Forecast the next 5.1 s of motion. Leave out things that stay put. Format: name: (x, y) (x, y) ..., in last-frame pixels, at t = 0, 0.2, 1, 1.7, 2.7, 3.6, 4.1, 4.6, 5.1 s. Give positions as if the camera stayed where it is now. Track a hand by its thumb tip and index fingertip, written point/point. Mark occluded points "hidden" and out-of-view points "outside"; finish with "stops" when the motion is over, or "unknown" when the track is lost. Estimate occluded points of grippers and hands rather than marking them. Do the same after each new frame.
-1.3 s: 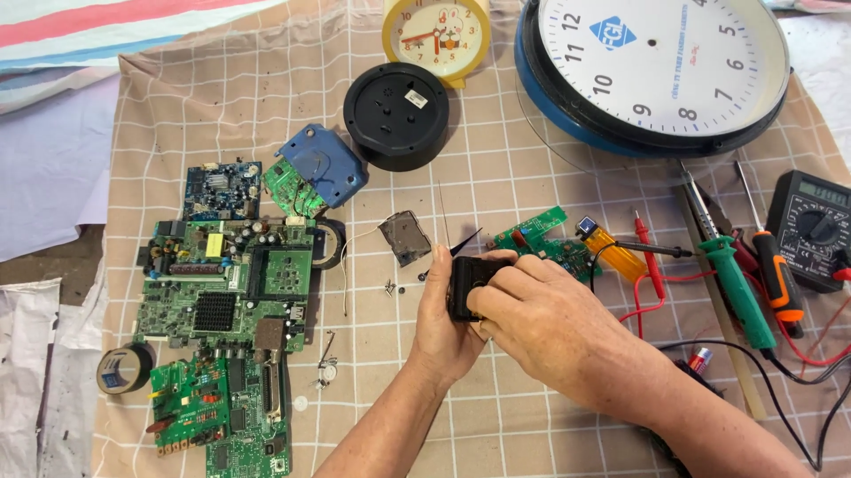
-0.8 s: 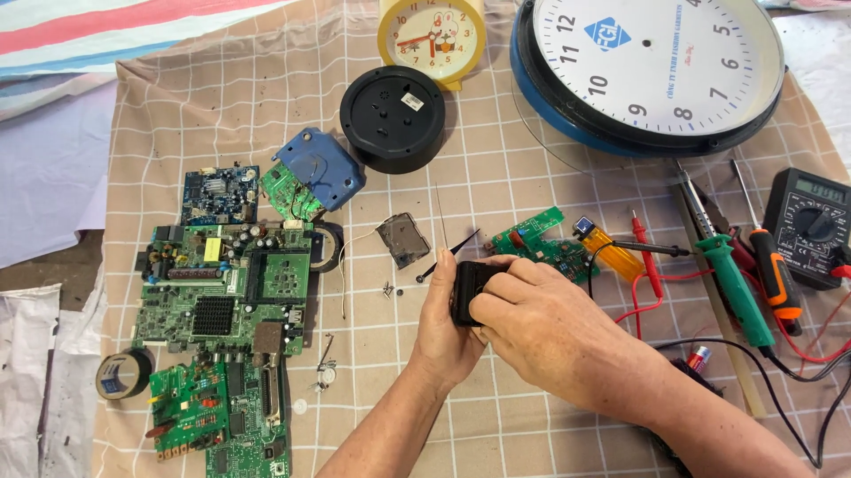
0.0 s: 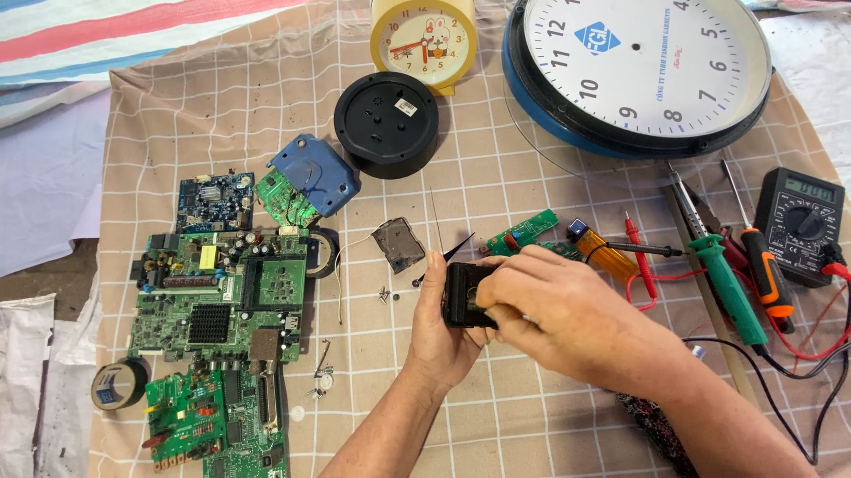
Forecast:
right hand: (489, 303)/(490, 308) (485, 310)/(480, 313) (488, 315)/(481, 302) (522, 293)/(504, 293) (501, 310)/(481, 304) (491, 327)/(484, 329) (489, 320)/(489, 322) (488, 322)/(485, 324) (523, 325)/(488, 326)

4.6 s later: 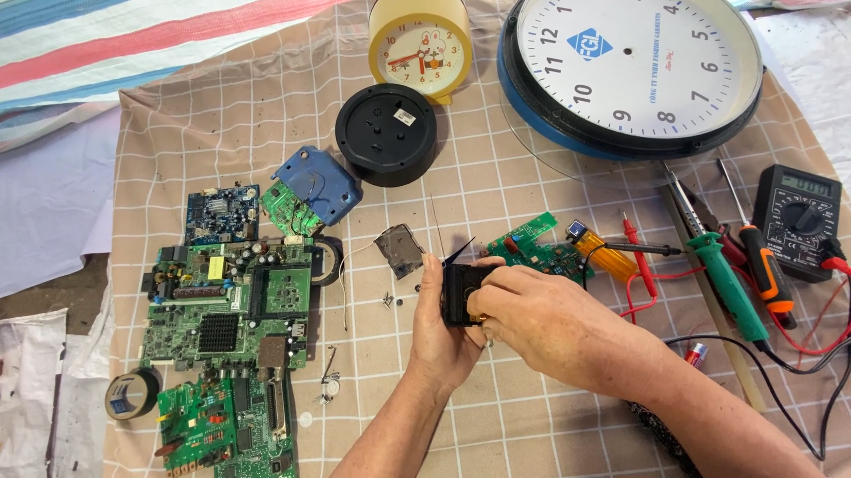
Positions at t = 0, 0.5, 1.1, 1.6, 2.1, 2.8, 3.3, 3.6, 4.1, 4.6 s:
black square clock movement: (471, 295) (470, 294) (474, 297) (477, 298) (473, 296) (451, 287) (464, 293) stops
copper and black battery: (479, 317) (478, 318) hidden hidden (484, 318) (464, 307) (474, 313) stops
left hand: (427, 258)/(499, 264) (427, 256)/(500, 265) (435, 257)/(506, 267) (440, 258)/(510, 269) (428, 256)/(503, 266) (398, 258)/(475, 252) (410, 259)/(490, 257) stops
right hand: (486, 324)/(483, 325) (521, 326)/(486, 327) (518, 330)/(479, 330) (535, 325)/(502, 339) (529, 316)/(483, 311) (536, 316)/(522, 281) (530, 311)/(527, 284) (532, 313)/(532, 298) (550, 328)/(557, 308) (562, 338)/(542, 309)

